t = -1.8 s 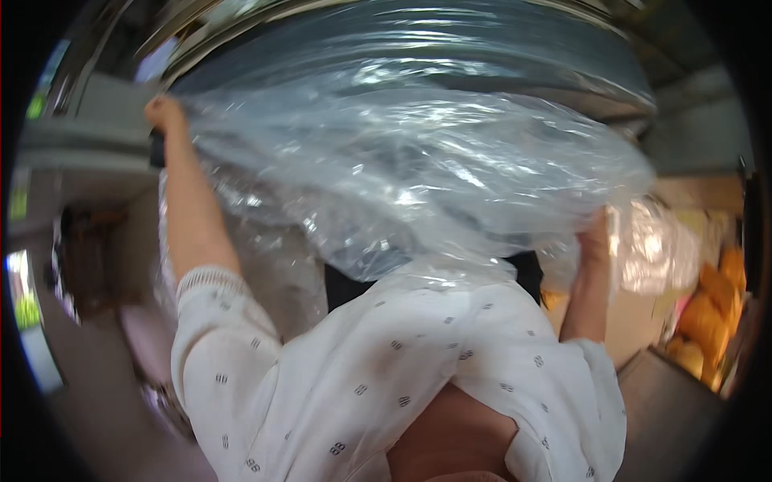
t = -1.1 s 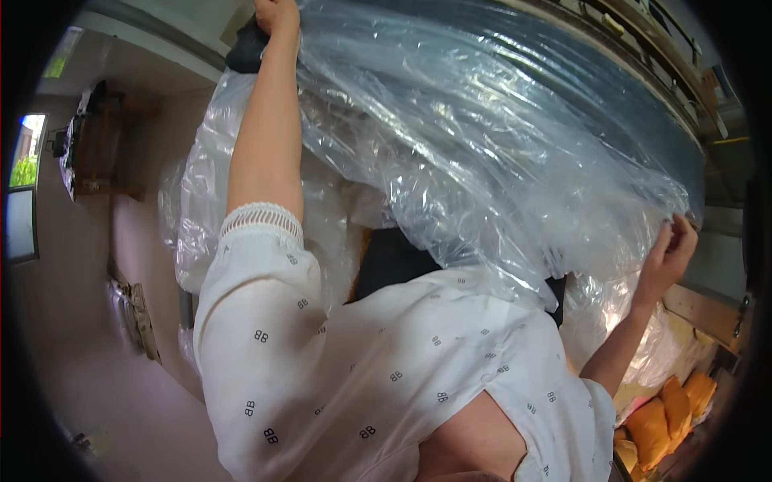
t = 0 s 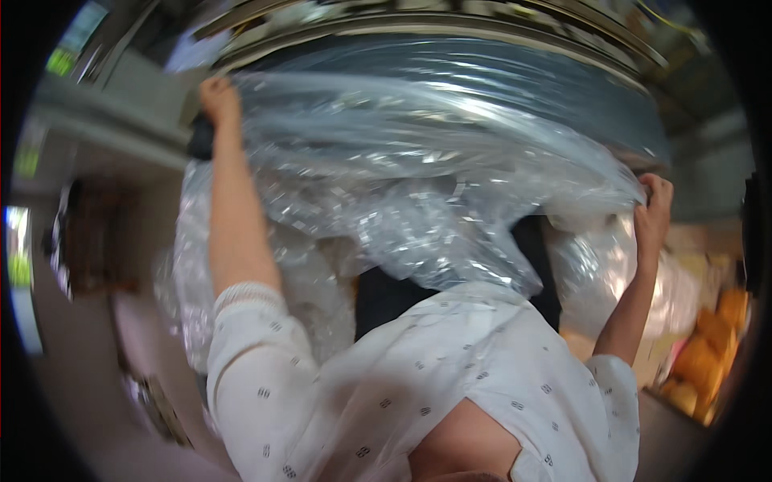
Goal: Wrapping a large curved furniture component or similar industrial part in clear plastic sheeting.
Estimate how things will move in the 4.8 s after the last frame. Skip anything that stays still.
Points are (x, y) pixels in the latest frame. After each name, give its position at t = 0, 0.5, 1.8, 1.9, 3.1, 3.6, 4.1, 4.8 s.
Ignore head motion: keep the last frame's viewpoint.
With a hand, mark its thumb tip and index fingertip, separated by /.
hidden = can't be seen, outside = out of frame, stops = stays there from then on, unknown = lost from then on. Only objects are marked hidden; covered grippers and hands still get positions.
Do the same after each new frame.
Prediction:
clear plastic sheet: (422, 169) (539, 178) (498, 155) (508, 155) (422, 137) (451, 133) (472, 129) (549, 150)
left hand: (222, 80)/(218, 81) (200, 93)/(196, 94) (116, 198)/(116, 195) (114, 217)/(114, 210) (218, 67)/(217, 70) (206, 68)/(212, 72) (208, 82)/(206, 84) (450, 74)/(442, 70)
right hand: (650, 203)/(647, 181) (731, 213)/(730, 201) (598, 107)/(599, 84) (601, 99)/(598, 84) (630, 78)/(631, 79) (640, 82)/(647, 92) (648, 79)/(647, 87) (626, 135)/(641, 125)

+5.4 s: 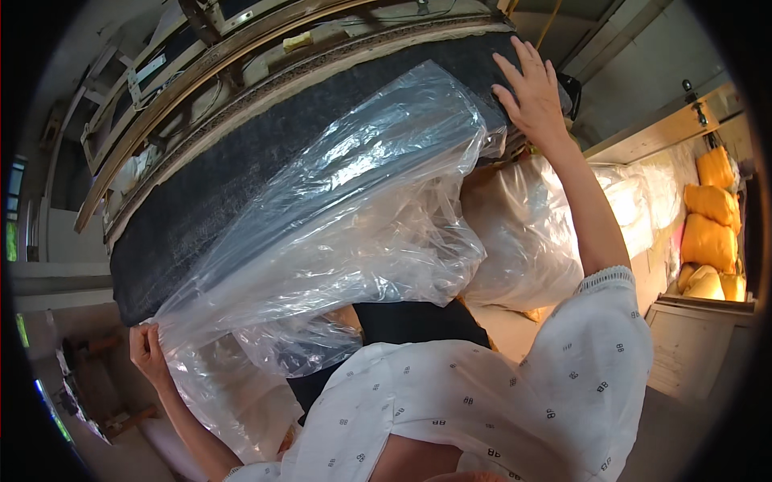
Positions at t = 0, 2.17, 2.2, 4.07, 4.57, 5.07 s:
clear plastic sheet: (344, 229) (248, 202) (248, 205) (273, 447) (284, 467) outside
left hand: (150, 326)/(149, 333) (122, 207)/(127, 212) (121, 207)/(125, 211) outside (335, 402)/(328, 396) (314, 443)/(314, 442)
right hand: (499, 85)/(501, 59) (452, 9)/(461, 19) (453, 9)/(461, 19) (485, 17)/(481, 18) (539, 38)/(535, 41) (563, 65)/(556, 63)

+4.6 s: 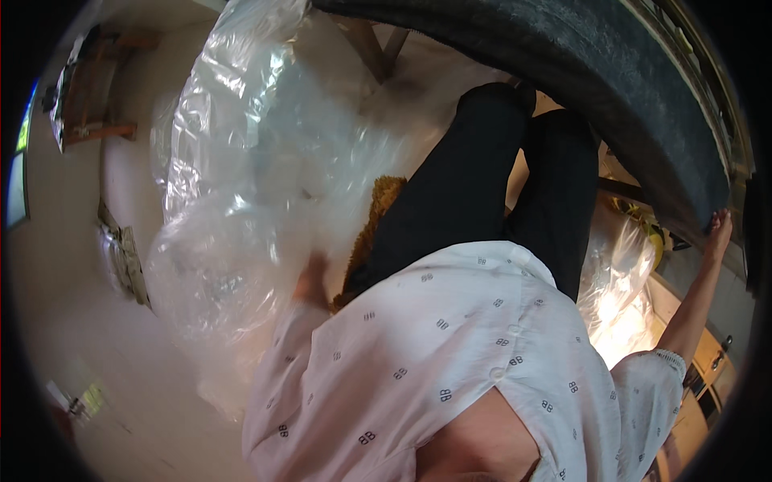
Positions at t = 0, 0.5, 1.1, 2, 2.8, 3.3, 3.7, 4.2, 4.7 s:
clear plastic sheet: (235, 271) (207, 338) stops
clear plastic sheet: hidden hidden (573, 263) (593, 284) (586, 160) (534, 129) (551, 122) (545, 112) (531, 97)
left hand: (335, 240)/(332, 229) (283, 265)/(282, 263) (541, 3)/(515, 11) (637, 281)/(667, 259) unknown
right hand: (725, 208)/(719, 203) (723, 239)/(720, 230) (623, 240)/(618, 239) (627, 278)/(627, 274) (710, 162)/(721, 155) (708, 212)/(712, 209) unknown

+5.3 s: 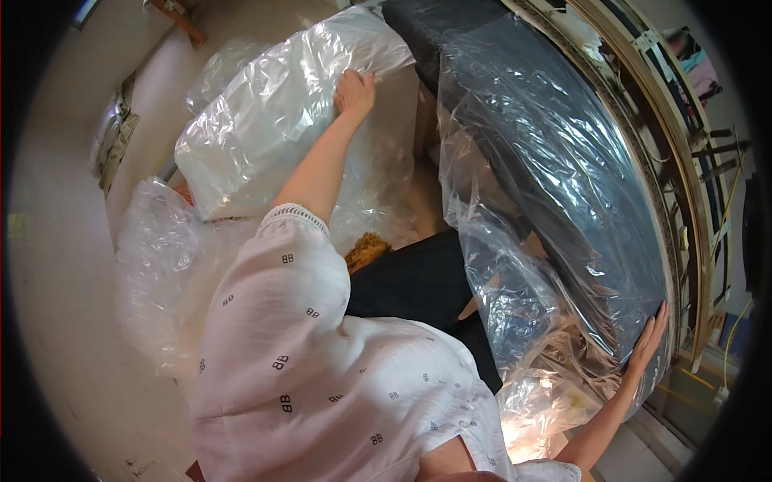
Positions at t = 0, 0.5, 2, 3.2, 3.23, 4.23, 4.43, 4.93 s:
clear plastic sheet: (543, 217) (552, 210) (548, 200) (548, 200) (548, 200) (570, 249) (562, 234) (616, 283)
clear plastic sheet: (296, 120) (302, 117) (309, 144) (575, 450) (572, 449) (530, 351) (528, 368) (572, 420)
left hand: (370, 75)/(360, 75) (292, 88)/(295, 85) (352, 170)/(361, 150) (651, 393)/(643, 385) (649, 392)/(641, 384) (537, 101)/(529, 66) (530, 55)/(529, 28) (609, 385)/(655, 363)
right hand: (655, 319)/(665, 302) (658, 317)/(668, 302) (458, 450)/(415, 426) outside/(599, 481) (595, 450)/(628, 448) (646, 434)/(654, 423) (634, 439)/(631, 444) (657, 402)/(643, 423)

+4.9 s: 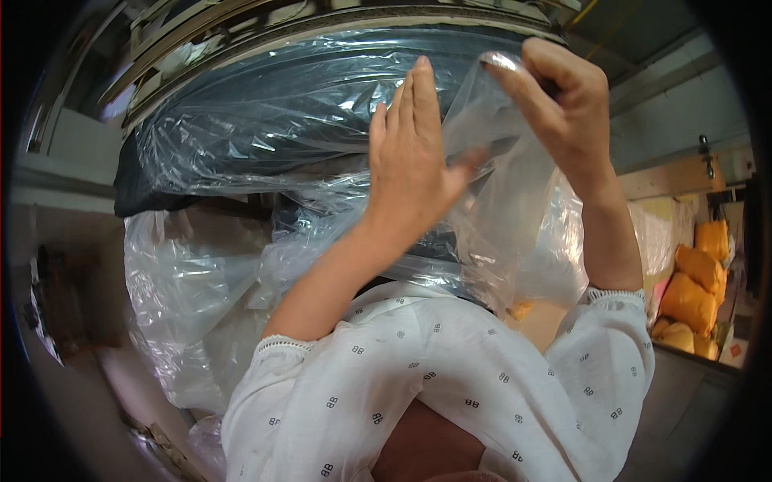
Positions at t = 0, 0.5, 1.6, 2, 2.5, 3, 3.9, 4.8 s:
clear plastic sheet: (320, 139) (320, 139) (320, 139) (276, 132) (266, 129) (255, 123) (241, 135) (385, 115)
clear plastic sheet: (489, 205) (312, 189) (333, 197) (327, 190) (311, 184) (303, 179) (291, 189) (425, 176)
left hand: (466, 139)/(438, 70) (120, 273)/(119, 259) (205, 193)/(189, 173) (163, 130)/(165, 134) (159, 169)/(158, 166) (163, 118)/(161, 120) (150, 143)/(147, 145) (137, 141)/(132, 146)
right hand: (502, 69)/(541, 96) (647, 99)/(644, 99) (535, 85)/(533, 79) (516, 81)/(515, 59) (508, 68)/(510, 67) (506, 69)/(510, 68) (517, 76)/(517, 63) (582, 150)/(594, 141)

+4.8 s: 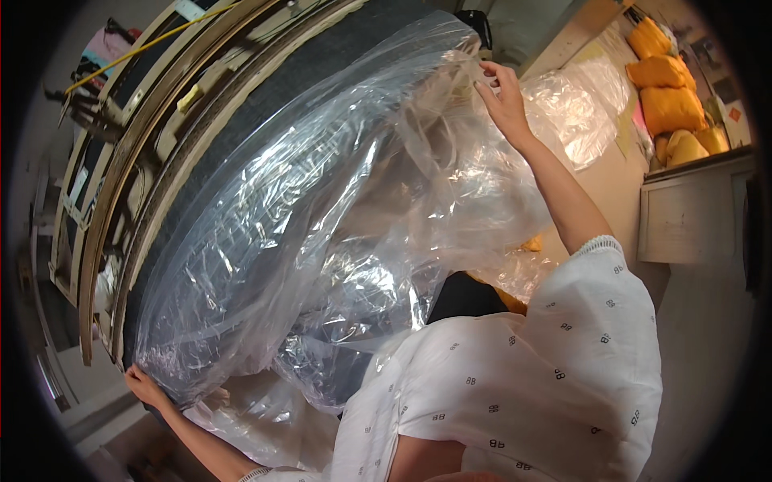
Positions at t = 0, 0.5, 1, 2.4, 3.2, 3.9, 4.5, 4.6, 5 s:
clear plastic sheet: (289, 181) (303, 167) (298, 216) (263, 216) (274, 205) (290, 295) (327, 351) (325, 367) (374, 317)
clear plastic sheet: (350, 241) (353, 220) (340, 247) (275, 232) (281, 218) (301, 292) (330, 357) (329, 372) (376, 319)
left hand: (132, 365)/(132, 369) (131, 373)/(130, 375) (148, 442)/(147, 441) (113, 361)/(114, 362) (117, 368)/(121, 368) (205, 188)/(168, 157) outside unknown
right hand: (480, 85)/(484, 65) (469, 40)/(466, 36) (406, 40)/(416, 37) outside outside (355, 75)/(376, 67) (399, 233)/(395, 232) (430, 281)/(437, 279) (598, 208)/(595, 197)

